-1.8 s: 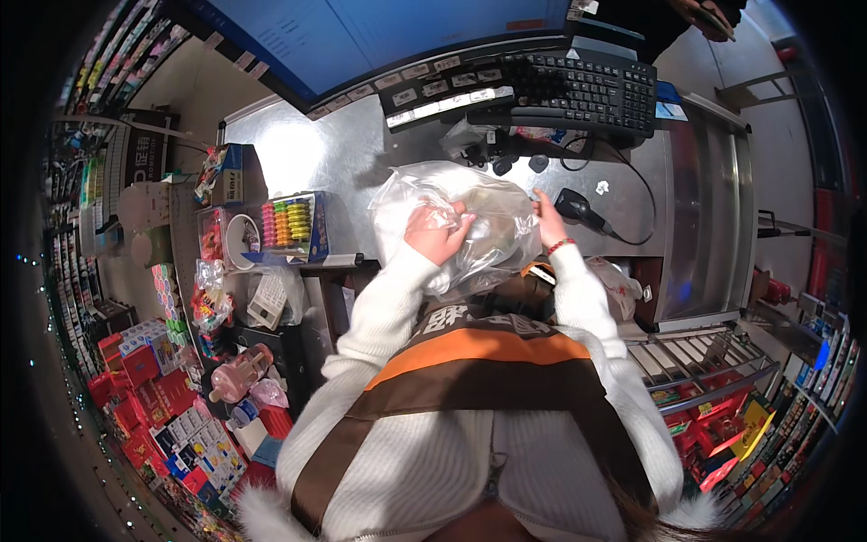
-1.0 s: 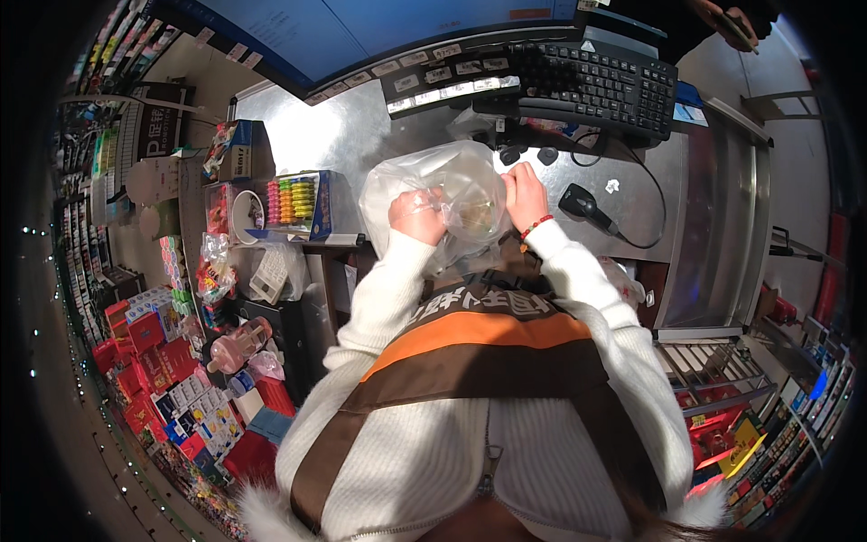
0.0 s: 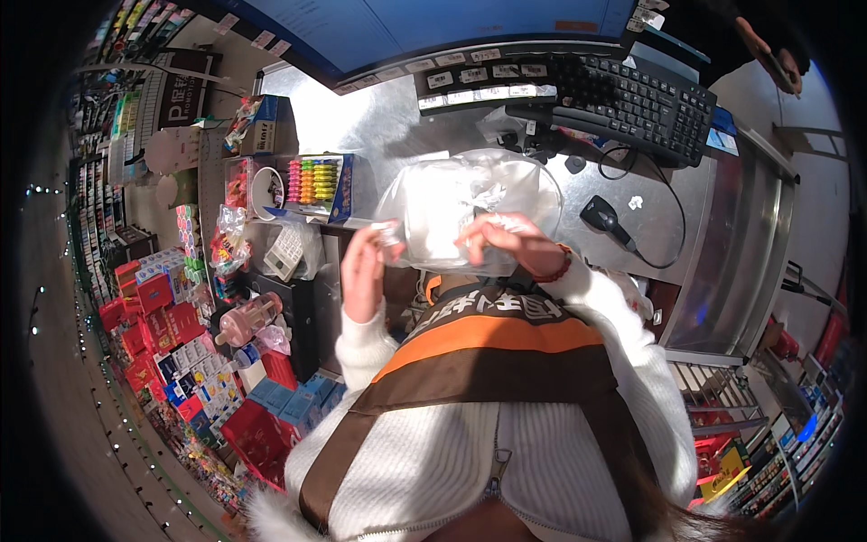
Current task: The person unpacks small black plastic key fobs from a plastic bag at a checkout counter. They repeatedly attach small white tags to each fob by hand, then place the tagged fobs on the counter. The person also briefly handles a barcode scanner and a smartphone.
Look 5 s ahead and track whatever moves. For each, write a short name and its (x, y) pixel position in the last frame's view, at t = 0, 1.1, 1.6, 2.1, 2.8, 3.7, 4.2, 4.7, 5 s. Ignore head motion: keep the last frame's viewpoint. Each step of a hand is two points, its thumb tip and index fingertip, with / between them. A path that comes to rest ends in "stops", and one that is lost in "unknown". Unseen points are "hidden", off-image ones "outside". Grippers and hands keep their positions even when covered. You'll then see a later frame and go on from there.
translucent plastic bag with goods: (463, 210) (734, 282) (753, 249) (761, 255) (771, 260) stops
small black plastic fob: (536, 158) (536, 158) (536, 158) (533, 169) (537, 179) (608, 216) (601, 223) (652, 209) (700, 247)
left hand: (362, 239)/(386, 219) (549, 188)/(550, 186) (546, 223)/(538, 218) (526, 174)/(524, 164) (541, 191)/(532, 174) (590, 235)/(591, 222) (580, 239)/(579, 234) (602, 214)/(598, 207) (623, 193)/(620, 195)
right hand: (482, 234)/(460, 245) (822, 310)/(799, 270) (811, 267)/(804, 257) (798, 275)/(791, 267) (642, 189)/(655, 176) (606, 215)/(601, 199) (599, 210)/(595, 201) (659, 206)/(658, 198) (707, 247)/(706, 240)

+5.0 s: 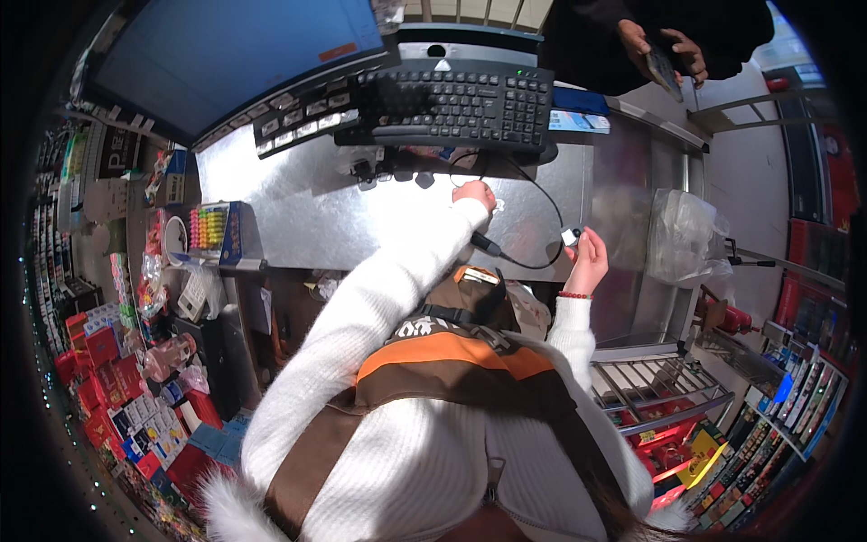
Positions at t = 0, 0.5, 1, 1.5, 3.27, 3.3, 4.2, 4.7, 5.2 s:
small black plastic fob: (573, 236) (553, 211) (524, 198) (519, 222) (535, 241) (534, 241) (563, 231) (575, 230) (539, 226)
left hand: (492, 202)/(490, 204) (484, 211)/(475, 196) (508, 219)/(506, 202) (497, 235)/(490, 229) (517, 244)/(514, 236) (517, 245)/(513, 237) (466, 229)/(468, 225) (488, 208)/(485, 205) (520, 239)/(520, 235)
right hand: (585, 235)/(585, 229) (555, 209)/(554, 205) (507, 204)/(513, 184) (512, 236)/(506, 213) (528, 249)/(532, 220) (528, 249)/(531, 220) (561, 238)/(564, 218) (574, 240)/(577, 222) (534, 237)/(537, 215)

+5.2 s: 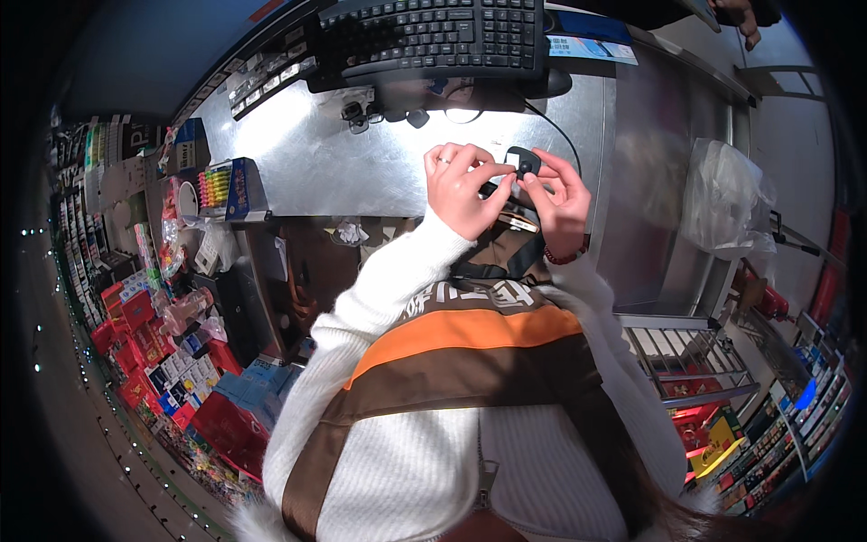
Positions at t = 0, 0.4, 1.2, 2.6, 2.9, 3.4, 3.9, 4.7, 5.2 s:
small black plastic fob: (523, 163) (497, 179) (489, 194) (463, 153) (391, 148) (382, 150) (365, 141) (346, 138) (346, 138)
black barcode scanner: (469, 179) (469, 179) (469, 179) (469, 179) (449, 176) (643, 160) (637, 148) (457, 171) (456, 170)
left hand: (508, 179)/(506, 174) (493, 185)/(484, 182) (471, 200)/(470, 194) (451, 161)/(453, 154) (385, 158)/(383, 147) (379, 157)/(379, 146) (371, 149)/(368, 142) (355, 176)/(357, 177) (337, 310)/(333, 300)
right hand: (528, 177)/(533, 152) (504, 190)/(509, 163) (504, 196)/(505, 169) (491, 177)/(499, 157) (448, 198)/(453, 179) (655, 147)/(647, 140) (646, 129)/(633, 137) (473, 185)/(475, 160) (386, 182)/(389, 157)

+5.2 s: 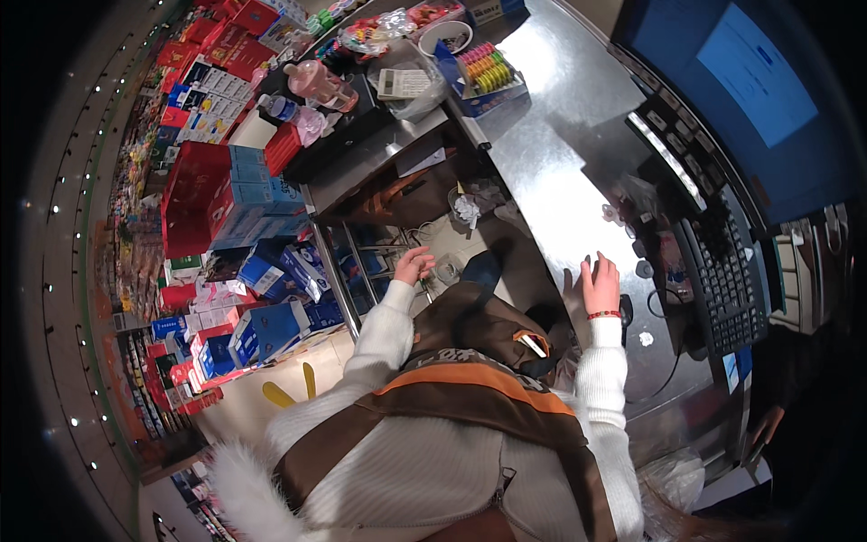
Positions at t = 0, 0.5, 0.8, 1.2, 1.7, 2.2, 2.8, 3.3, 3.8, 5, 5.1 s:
left hand: (420, 258)/(425, 247) (276, 147)/(272, 138) (280, 99)/(274, 90) (294, 104)/(291, 89) (290, 103)/(284, 90) (286, 102)/(281, 89) (290, 104)/(283, 90) (290, 103)/(283, 84) (294, 102)/(288, 87) (276, 99)/(275, 96) (275, 100)/(274, 97)
right hand: (584, 266)/(601, 254) (559, 232)/(589, 244) (556, 230)/(572, 240) (480, 257)/(483, 256) (484, 249)/(487, 252) (493, 254)/(493, 256) (512, 256)/(512, 261) (514, 259)/(514, 263) (518, 264)/(518, 268) (501, 280)/(503, 286) (499, 284)/(503, 291)

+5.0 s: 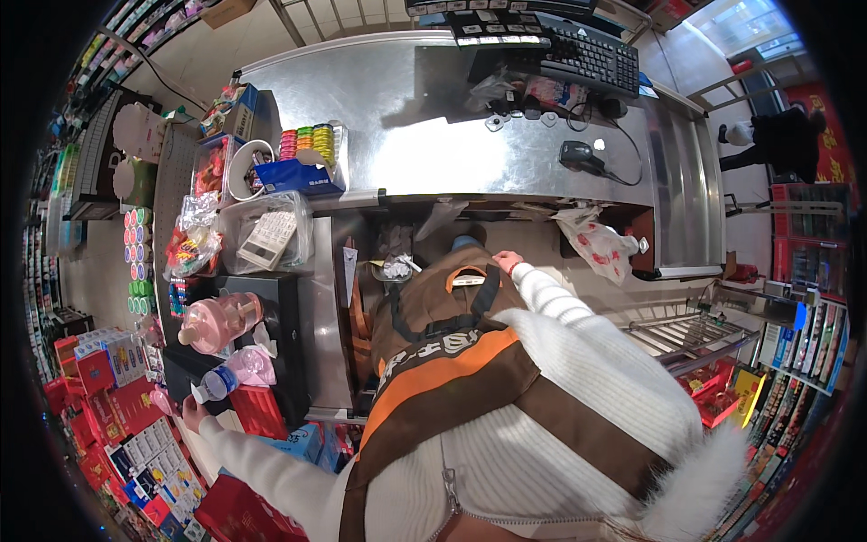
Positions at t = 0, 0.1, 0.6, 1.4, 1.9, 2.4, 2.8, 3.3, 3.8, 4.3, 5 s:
white paper receipt: (198, 393) (197, 395) (197, 397) (392, 163) (620, 151) (597, 147) (576, 141) (569, 142) (562, 141) stops
white sticker scraps: (599, 145) (599, 145) (599, 145) (593, 147) (593, 149) (616, 149) (576, 146) hidden hidden hidden hidden
left hand: (195, 394)/(191, 394) (195, 395)/(191, 396) (203, 402)/(203, 404) (347, 172)/(340, 159) (589, 144)/(590, 143) (576, 140)/(570, 141) (561, 145)/(552, 141) (543, 148)/(535, 144) (542, 152)/(536, 147) stops
right hand: (490, 257)/(494, 258) (493, 259)/(498, 260) (499, 261)/(505, 263) (591, 151)/(595, 136) (588, 152)/(590, 149) (613, 152)/(615, 151) (572, 152)/(575, 146) (587, 159)/(590, 151) (586, 156)/(589, 153) stops

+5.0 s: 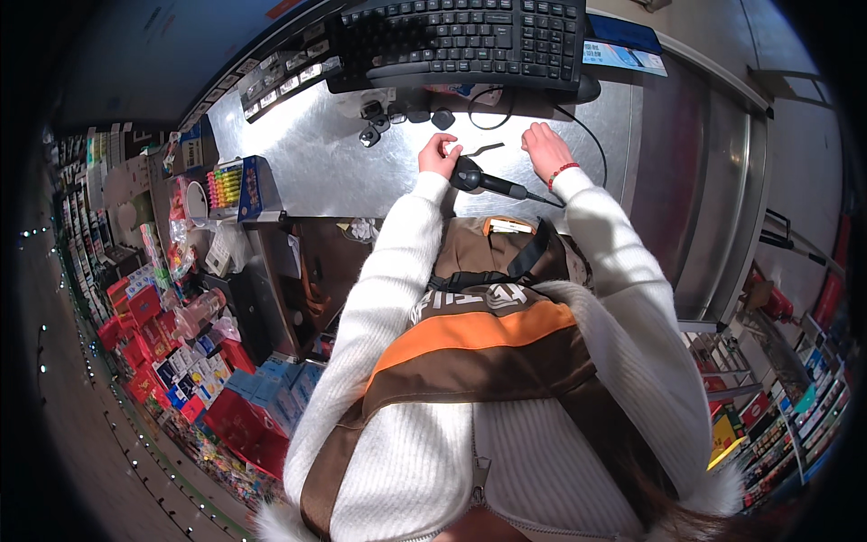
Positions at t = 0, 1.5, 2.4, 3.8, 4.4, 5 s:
white paper receipt: (477, 140) (507, 144) (498, 145) stops
small black plastic fob: hidden hidden (416, 99) (309, 198) (311, 213) (319, 215)
left hand: (461, 148)/(454, 140) (451, 155)/(449, 149) (374, 169)/(372, 159) (310, 202)/(304, 187) (312, 215)/(309, 204) (322, 217)/(320, 206)
right hand: (527, 146)/(529, 143) (527, 141)/(536, 142) (413, 103)/(414, 84) (317, 214)/(301, 185) (318, 229)/(297, 203) (323, 230)/(305, 201)

